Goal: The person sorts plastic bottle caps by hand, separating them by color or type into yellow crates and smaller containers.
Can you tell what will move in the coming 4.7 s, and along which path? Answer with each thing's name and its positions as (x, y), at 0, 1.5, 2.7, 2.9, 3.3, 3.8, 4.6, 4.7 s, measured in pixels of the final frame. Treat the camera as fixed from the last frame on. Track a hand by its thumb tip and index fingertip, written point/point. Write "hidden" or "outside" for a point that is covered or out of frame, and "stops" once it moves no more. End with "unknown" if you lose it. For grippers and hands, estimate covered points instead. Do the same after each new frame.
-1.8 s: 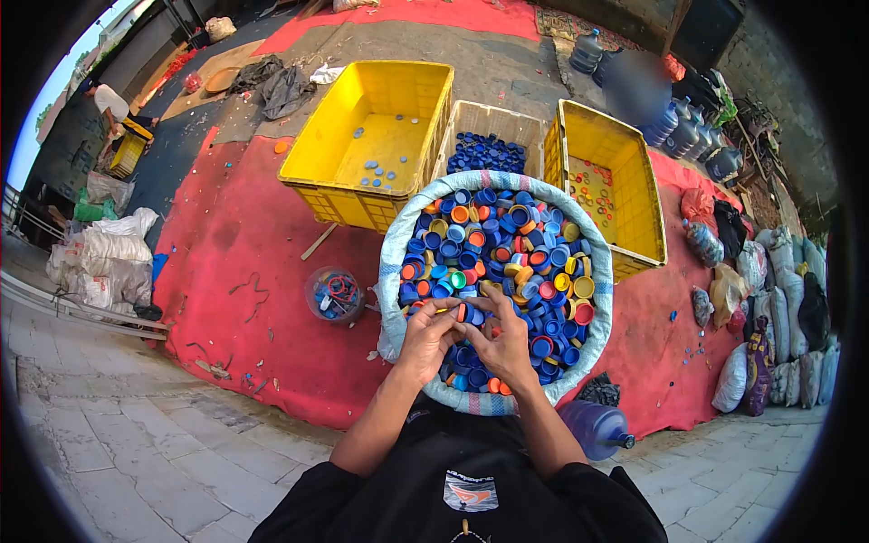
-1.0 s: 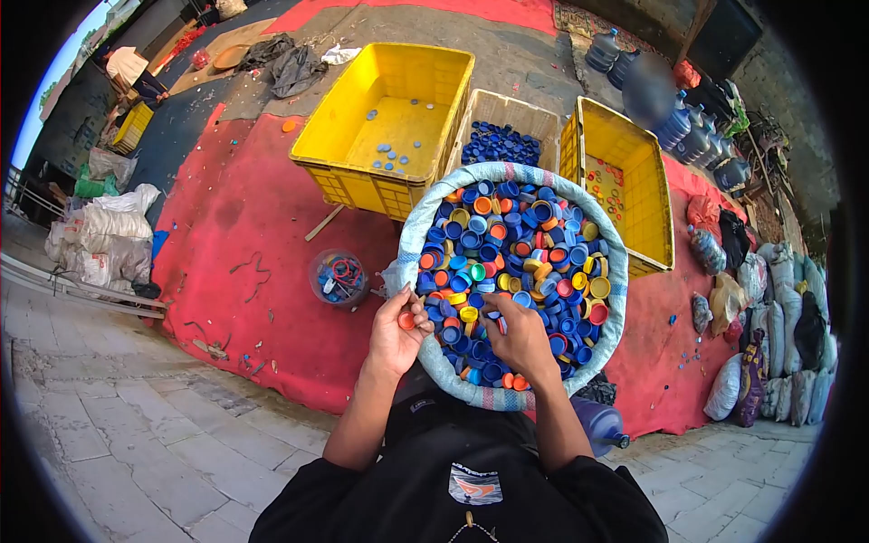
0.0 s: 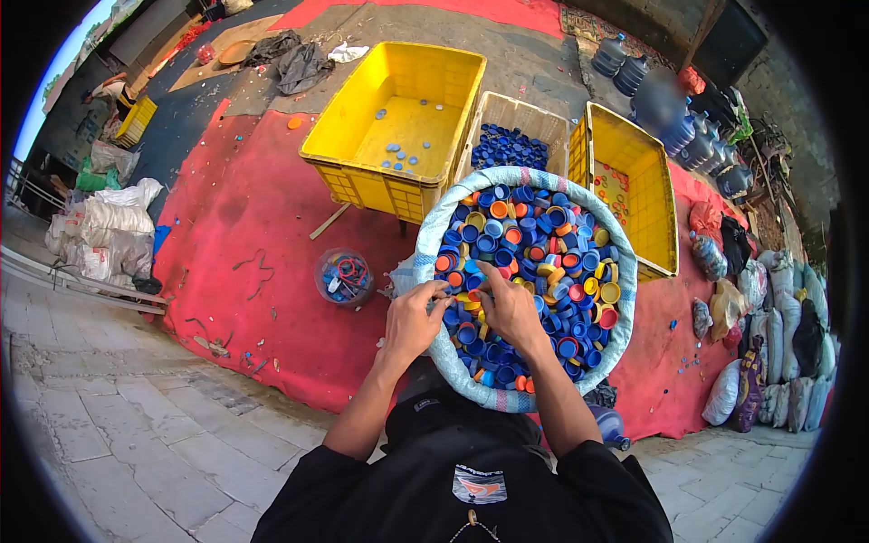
bunch of blue bottle caps: hidden hidden hidden hidden hidden (549, 314) (533, 262) (534, 265)
left hand: (449, 299)/(444, 286) (629, 249)/(635, 261) (445, 275)/(446, 277) (447, 278)/(446, 279) (481, 267)/(469, 250) (492, 256)/(486, 223) (455, 247)/(456, 244) (450, 249)/(449, 251)
right hand: (479, 295)/(481, 263) (663, 318)/(655, 297) (511, 264)/(530, 241) (502, 259)/(523, 239) (526, 263)/(531, 253) (564, 297)/(554, 288) (514, 257)/(537, 248) (505, 247)/(534, 237)

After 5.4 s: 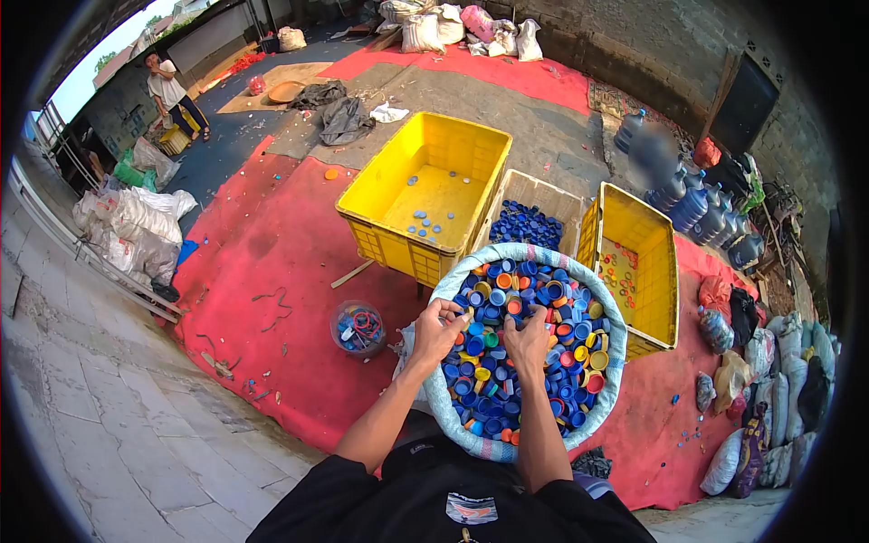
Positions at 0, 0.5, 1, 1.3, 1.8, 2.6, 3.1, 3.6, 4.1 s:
bunch of blue bottle caps: (447, 318) (459, 317) (472, 316) (480, 315) (519, 274) hidden hidden hidden hidden
bunch of blue bottle caps: (531, 343) (533, 354) (536, 361) (539, 361) (558, 315) hidden hidden hidden hidden
bunch of red bottle caps: hidden hidden hidden hidden hidden (624, 365) (624, 365) (630, 390) (657, 410)
left hand: (468, 317)/(458, 312) (470, 317)/(465, 289) (468, 307)/(460, 293) (491, 298)/(495, 302) (515, 254)/(529, 261) (466, 313)/(464, 297) (484, 356)/(482, 346) (561, 369)/(566, 350) (575, 367)/(583, 346)
right hand: (509, 319)/(532, 309) (541, 343)/(529, 328) (555, 345)/(531, 337) (552, 341)/(536, 338) (581, 303)/(558, 294) (593, 361)/(601, 349) (606, 395)/(614, 373) (598, 390)/(607, 375) (616, 403)/(622, 389)

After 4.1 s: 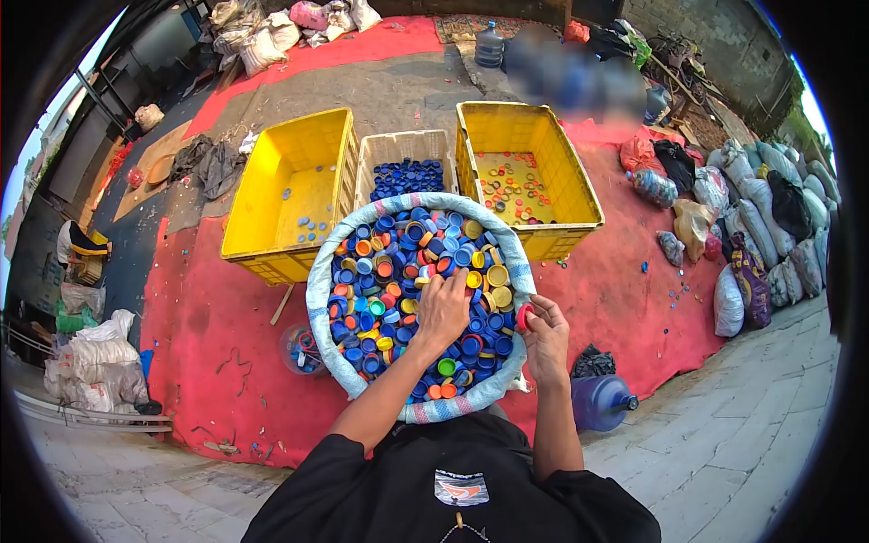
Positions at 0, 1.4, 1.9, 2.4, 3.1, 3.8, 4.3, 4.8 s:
bunch of red bottle caps: (524, 318) hidden (398, 308) (425, 325) (407, 338) (409, 355) (412, 357) (404, 360)
left hand: (468, 296)/(464, 271) (339, 324)/(341, 327) (397, 301)/(388, 278) (401, 297)/(396, 275) (399, 295)/(390, 295) (381, 312)/(382, 302) (378, 317)/(380, 311) (371, 312)/(369, 302)
right hand: (530, 313)/(532, 296) (392, 308)/(368, 293) (434, 314)/(452, 279) (442, 331)/(457, 303) (433, 338)/(438, 317) (440, 332)/(433, 323) (438, 340)/(432, 331) (438, 340)/(430, 333)

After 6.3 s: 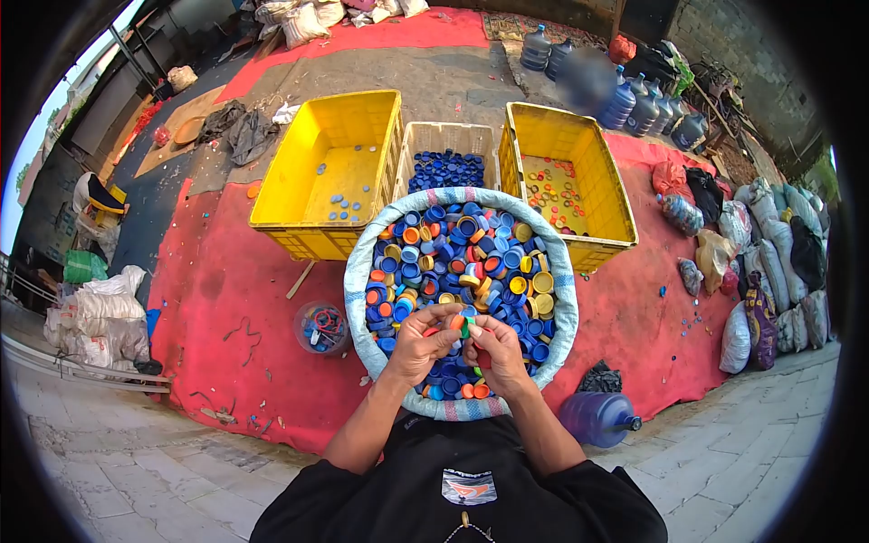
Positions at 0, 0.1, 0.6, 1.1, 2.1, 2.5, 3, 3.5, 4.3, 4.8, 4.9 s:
bunch of red-orange bottle caps: (433, 333) (444, 321) (527, 291) hidden hidden hidden hidden hidden hidden hidden hidden
bunch of yellow bottle caps: hidden hidden hidden hidden hidden (508, 308) (558, 344) (545, 303) (560, 284) (591, 339) (589, 342)
bunch of yellow bottle caps: hidden hidden hidden hidden hidden hidden (469, 280) (447, 284) (488, 307) (511, 305) (515, 305)
left hand: (456, 333)/(459, 306) (440, 319)/(452, 298) (532, 272)/(542, 271) (518, 173)/(530, 179) (413, 325)/(418, 325) (453, 293)/(442, 288) (482, 284)/(456, 269) (445, 281)/(444, 271) (513, 302)/(508, 304) (547, 314)/(545, 294) (549, 312)/(545, 292)
right hand: (473, 325)/(466, 326) (479, 322)/(471, 318) (612, 304)/(586, 288) (641, 247)/(624, 247) (480, 298)/(489, 269) (503, 313)/(518, 291) (562, 327)/(562, 317) (553, 296)/(556, 263) (555, 287)/(574, 261) (609, 327)/(590, 313) (608, 328)/(588, 314)

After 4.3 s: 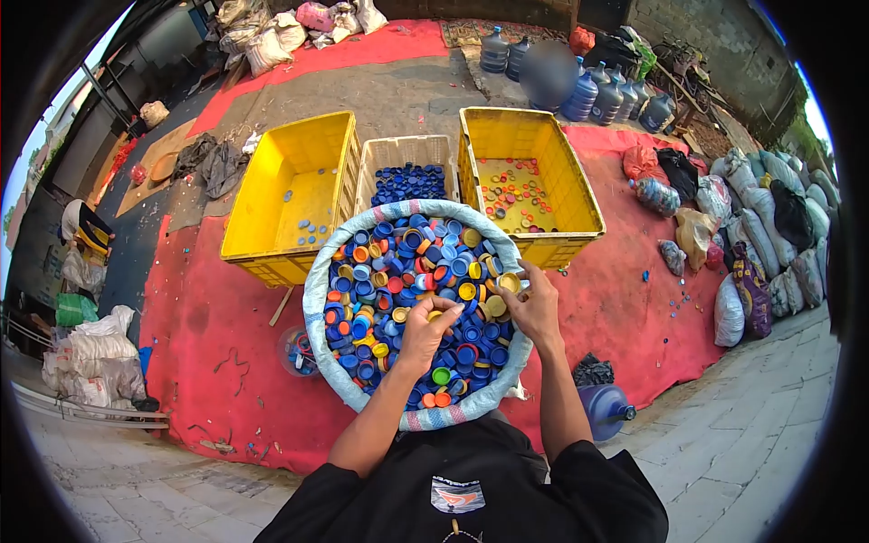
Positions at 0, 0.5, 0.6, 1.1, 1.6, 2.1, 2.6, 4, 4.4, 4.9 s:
bunch of yellow bottle caps: (509, 285) (548, 337) (546, 340) (541, 332) hidden hidden hidden hidden hidden hidden
bunch of yellow bottle caps: (434, 316) (457, 312) (461, 311) (484, 307) hidden hidden hidden hidden hidden hidden
bunch of blue bottle caps: hidden hidden hidden hidden hidden hidden hidden hidden (475, 367) (439, 377)
left hand: (458, 308)/(455, 311) (501, 317)/(496, 297) (503, 314)/(497, 295) (485, 284)/(498, 288) (505, 145)/(522, 163) (356, 263)/(376, 295) (370, 356)/(373, 357) (369, 335)/(368, 347) (353, 355)/(351, 336) (363, 354)/(362, 339)
right hand: (503, 289)/(522, 260) (566, 323)/(545, 310) (565, 324)/(542, 312) (569, 325)/(549, 307) (597, 202)/(574, 201) (548, 323)/(554, 308) (460, 340)/(473, 319) (509, 334)/(497, 338) (478, 338)/(467, 334) (425, 354)/(423, 350)

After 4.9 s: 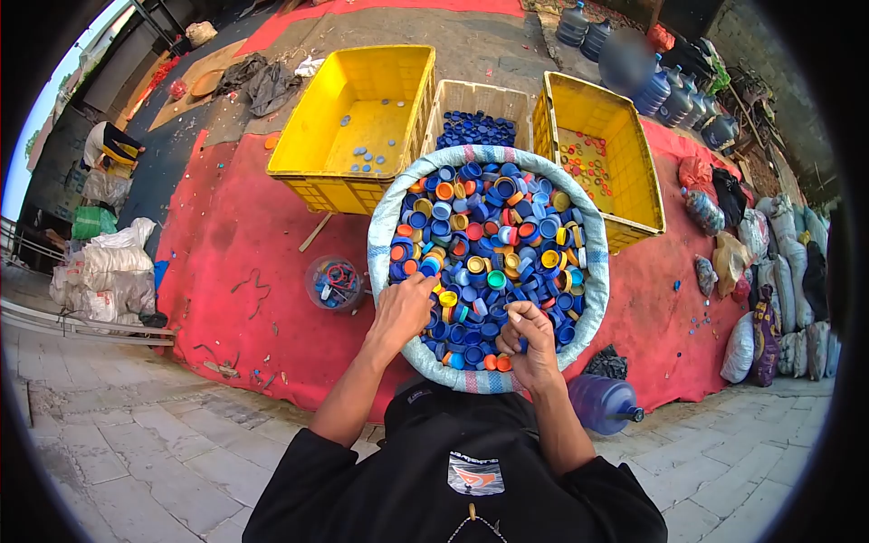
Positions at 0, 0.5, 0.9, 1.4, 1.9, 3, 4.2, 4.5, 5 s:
bunch of blue bottle caps: hidden (395, 280) (371, 313) (400, 299) (458, 215) hidden hidden hidden hidden
bunch of blue bottle caps: (523, 342) (509, 326) (498, 313) (485, 297) (514, 235) hidden hidden hidden hidden
bunch of blue bottle caps: hidden hidden hidden hidden hidden hidden hidden (376, 305) (407, 317)
left hand: (432, 301)/(434, 284) (392, 279)/(393, 275) (371, 292)/(380, 289) (380, 282)/(404, 273) (439, 186)/(465, 197) (369, 292)/(371, 292) (397, 286)/(395, 271) (356, 285)/(375, 285) (430, 308)/(420, 301)
right hand: (514, 314)/(511, 310) (444, 335)/(452, 312) (423, 334)/(425, 298) (505, 276)/(482, 269) (530, 222)/(518, 212) (412, 317)/(416, 283) (458, 323)/(467, 309) (443, 340)/(446, 310) (463, 304)/(475, 276)

